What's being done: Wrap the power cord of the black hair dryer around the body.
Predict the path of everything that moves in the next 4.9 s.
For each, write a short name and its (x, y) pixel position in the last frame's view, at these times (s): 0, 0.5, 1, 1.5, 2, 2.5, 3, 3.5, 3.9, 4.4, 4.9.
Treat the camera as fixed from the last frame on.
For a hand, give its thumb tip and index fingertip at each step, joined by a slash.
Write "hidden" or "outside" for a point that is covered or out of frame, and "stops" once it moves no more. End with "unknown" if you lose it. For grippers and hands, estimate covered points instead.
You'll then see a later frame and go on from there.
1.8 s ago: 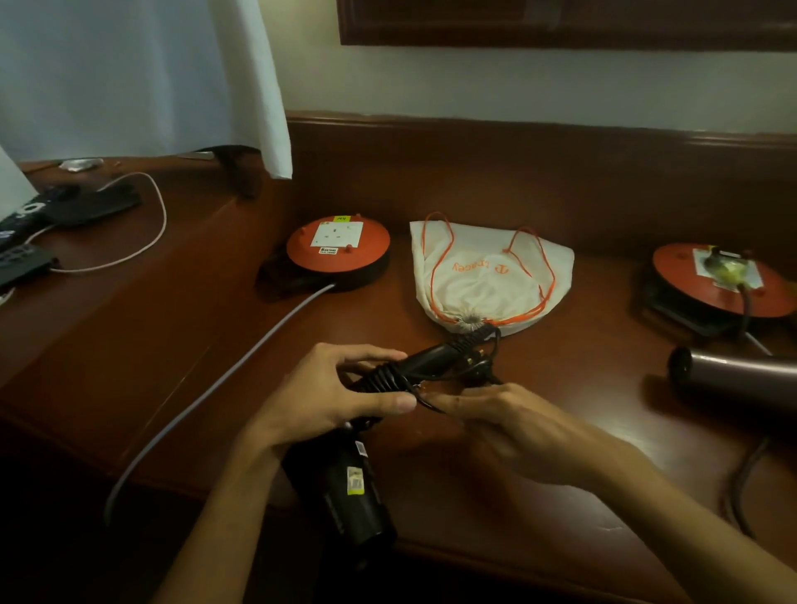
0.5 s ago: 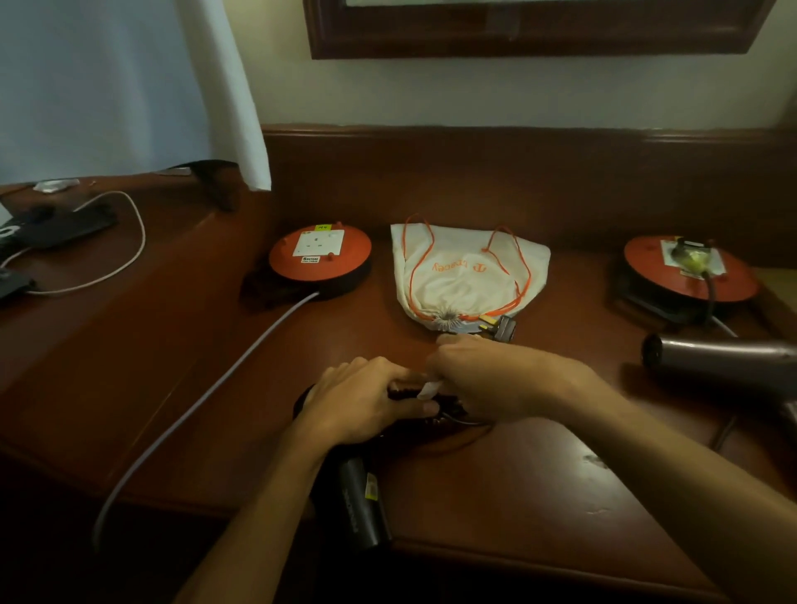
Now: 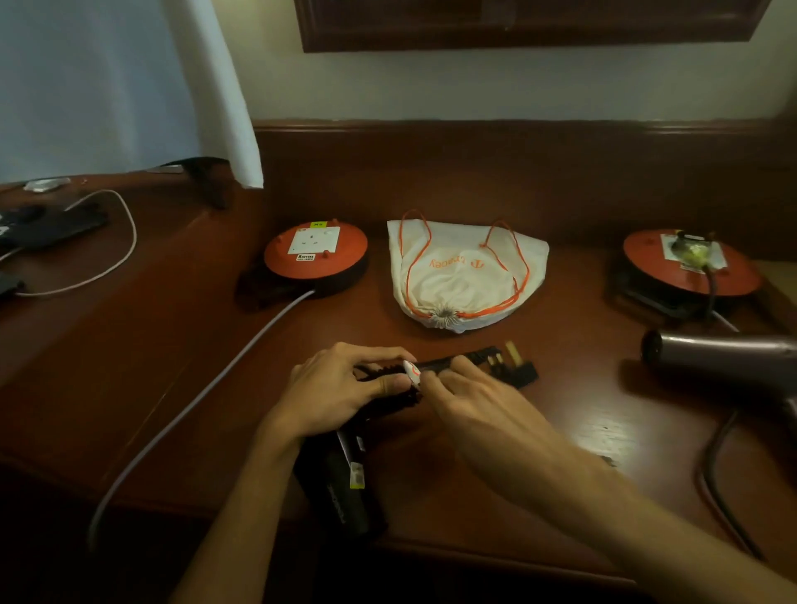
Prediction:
black hair dryer: (355, 426) (352, 416) (354, 419) (365, 436) (378, 425) (384, 432) (378, 431) (382, 436) (369, 439) (367, 420) (370, 373)
left hand: (416, 375)/(418, 353) (405, 347)/(392, 335) (406, 351)/(395, 346) (440, 372)/(414, 367) (435, 359)/(420, 349) (446, 359)/(427, 355) (448, 351)/(432, 335) (452, 384)/(428, 364) (444, 432)/(426, 391) (373, 409)/(314, 355) (363, 356)/(334, 318)
right hand: (442, 401)/(418, 371) (448, 410)/(452, 405) (454, 371)/(452, 361) (453, 354)/(460, 342) (457, 350)/(451, 319) (476, 346)/(468, 322) (493, 352)/(473, 327) (485, 371)/(475, 332) (478, 405)/(457, 366) (462, 403)/(444, 376) (428, 401)/(431, 367)

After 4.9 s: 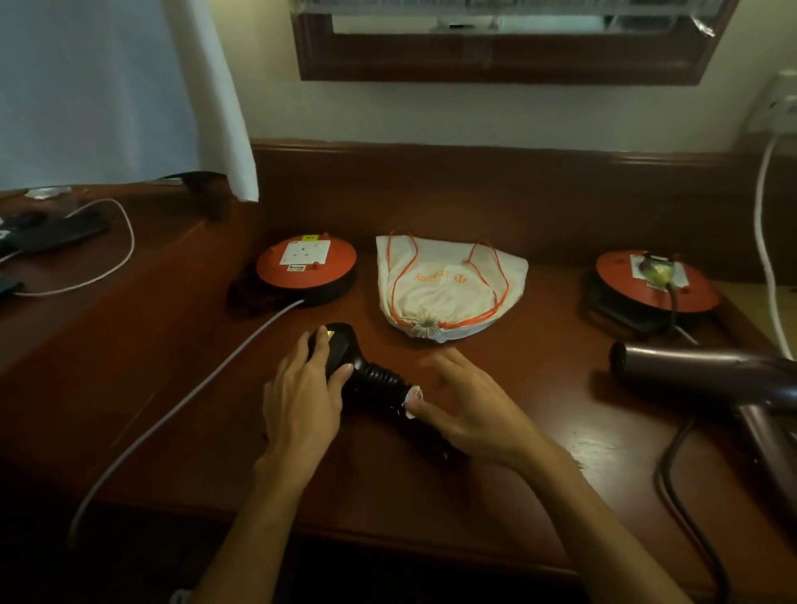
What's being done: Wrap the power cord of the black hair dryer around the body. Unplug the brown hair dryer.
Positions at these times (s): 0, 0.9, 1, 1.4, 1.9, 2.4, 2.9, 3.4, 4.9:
black hair dryer: (355, 380) (340, 361) (335, 352) (337, 347) (314, 343) stops
left hand: (347, 361)/(321, 324) (324, 326)/(323, 298) (321, 319)/(320, 291) (324, 314)/(321, 285) (525, 314)/(520, 264) (700, 287)/(698, 272) (673, 284)/(657, 253) (663, 296)/(656, 251) (580, 284)/(565, 245)
right hand: (406, 401)/(411, 371) (329, 340)/(343, 297) (325, 333)/(339, 292) (333, 326)/(349, 291) (600, 320)/(600, 294) (780, 313)/(775, 285) (702, 274)/(696, 259) (683, 275)/(675, 263) (601, 267)/(610, 246)

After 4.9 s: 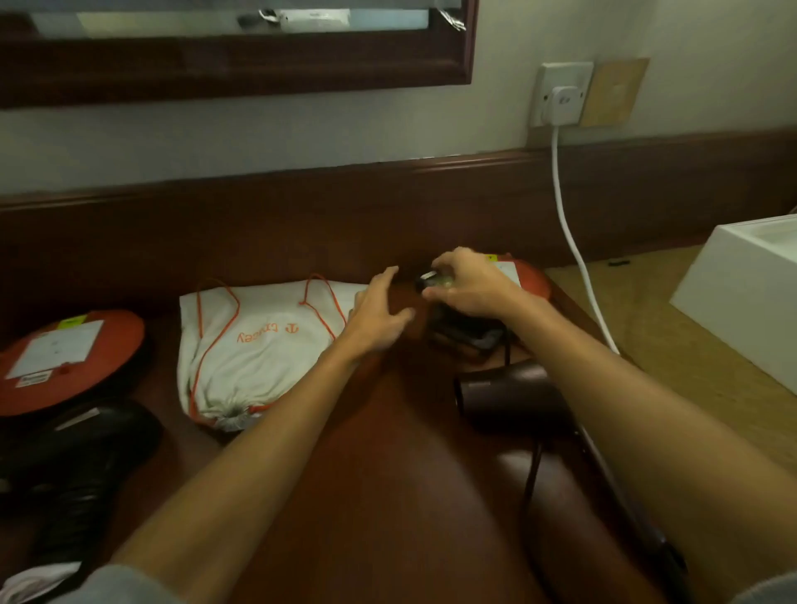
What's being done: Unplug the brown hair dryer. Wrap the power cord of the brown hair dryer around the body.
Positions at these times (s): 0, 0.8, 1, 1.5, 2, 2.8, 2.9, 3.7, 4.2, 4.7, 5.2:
brown hair dryer: (542, 401) (561, 397) (571, 400) (447, 462) (350, 507) (339, 464) (339, 464) (361, 462) (363, 467) (378, 517) (347, 511)
left hand: (414, 310)/(394, 268) (504, 419)/(490, 368) (497, 426)/(482, 376) (505, 484)/(527, 394) (402, 497)/(380, 445) (347, 431)/(349, 372) (372, 448)/(349, 375) (380, 435)/(354, 407) (384, 471)/(388, 402) (418, 523)/(416, 414) (385, 518)/(396, 436)
right hand: (425, 292)/(433, 263) (585, 437)/(626, 394) (586, 502)/(613, 450) (537, 510)/(537, 446) (485, 387)/(494, 393) (373, 507)/(361, 472) (375, 506)/(362, 479) (384, 484)/(385, 501) (484, 512)/(492, 527) (451, 397)/(486, 413) (406, 572)/outside

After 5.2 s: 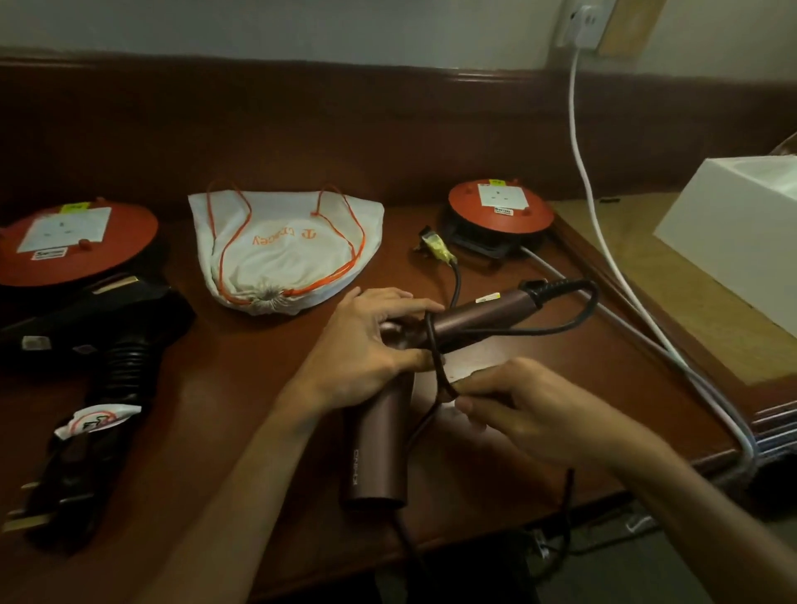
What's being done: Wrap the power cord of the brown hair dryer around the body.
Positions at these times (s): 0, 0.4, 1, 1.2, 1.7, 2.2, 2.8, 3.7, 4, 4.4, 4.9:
brown hair dryer: (398, 361) (399, 371) (411, 420) (396, 408) (380, 387) (387, 409) (391, 413) (384, 407) (378, 429) (365, 428) (351, 442)
left hand: (440, 358)/(442, 301) (444, 378)/(451, 320) (459, 415)/(479, 348) (448, 395)/(463, 339) (425, 381)/(431, 324) (469, 416)/(461, 353) (456, 373)/(457, 329) (449, 389)/(441, 343) (460, 429)/(448, 344) (449, 421)/(433, 344) (435, 418)/(443, 366)
right hand: (456, 401)/(469, 431) (462, 369)/(464, 365) (487, 372)/(488, 386) (476, 383)/(489, 413) (461, 407)/(426, 399) (471, 377)/(488, 377) (474, 366)/(473, 373) (473, 426)/(515, 441) (474, 389)/(476, 396) (452, 377)/(452, 395) (474, 395)/(471, 392)

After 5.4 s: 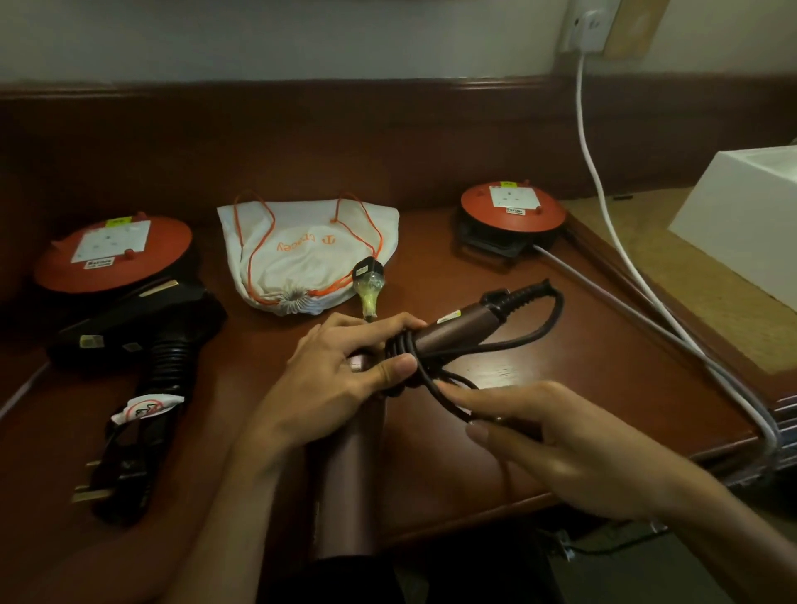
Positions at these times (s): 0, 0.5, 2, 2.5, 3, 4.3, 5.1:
brown hair dryer: (376, 386) (370, 406) (361, 413) (363, 421) (376, 431) (364, 398) (344, 386)
left hand: (420, 362)/(428, 319) (427, 411)/(425, 348) (418, 382)/(418, 335) (423, 413)/(419, 356) (452, 439)/(449, 375) (424, 350)/(429, 323) (383, 326)/(394, 309)
right hand: (473, 421)/(423, 384) (457, 385)/(460, 383) (462, 418)/(442, 406) (464, 426)/(468, 429) (468, 368)/(467, 374) (461, 390)/(439, 384) (442, 394)/(417, 376)

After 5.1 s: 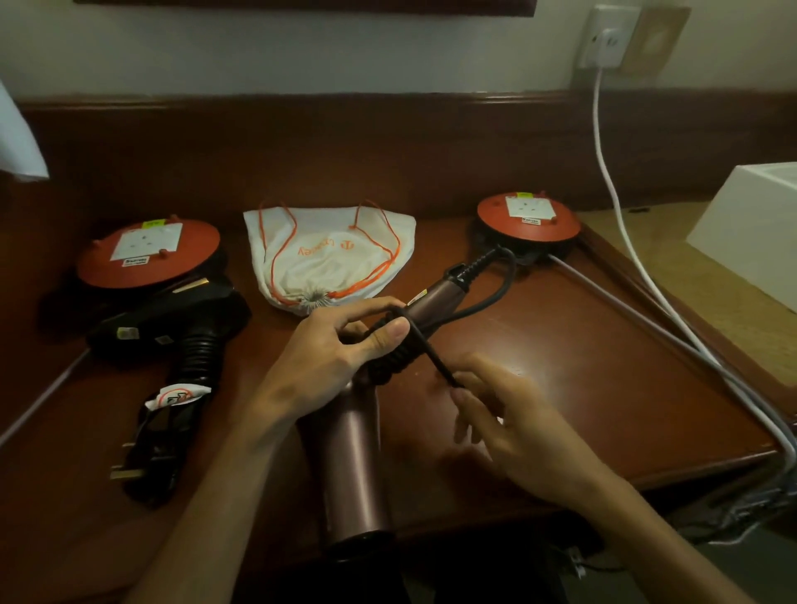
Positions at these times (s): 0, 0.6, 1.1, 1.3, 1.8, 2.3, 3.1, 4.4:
brown hair dryer: (364, 380) (376, 384) (387, 415) (395, 420) (381, 398) (374, 389) (372, 382) (368, 383)
left hand: (402, 324)/(413, 309) (441, 370)/(435, 327) (470, 428)/(456, 354) (488, 420)/(458, 335) (469, 377)/(459, 333) (456, 375)/(442, 342) (448, 366)/(434, 348) (450, 368)/(434, 347)
right hand: (457, 392)/(434, 373) (489, 427)/(454, 414) (478, 378)/(490, 382) (461, 351)/(475, 364) (501, 370)/(488, 333) (494, 405)/(485, 350) (486, 394)/(492, 342) (491, 379)/(483, 333)

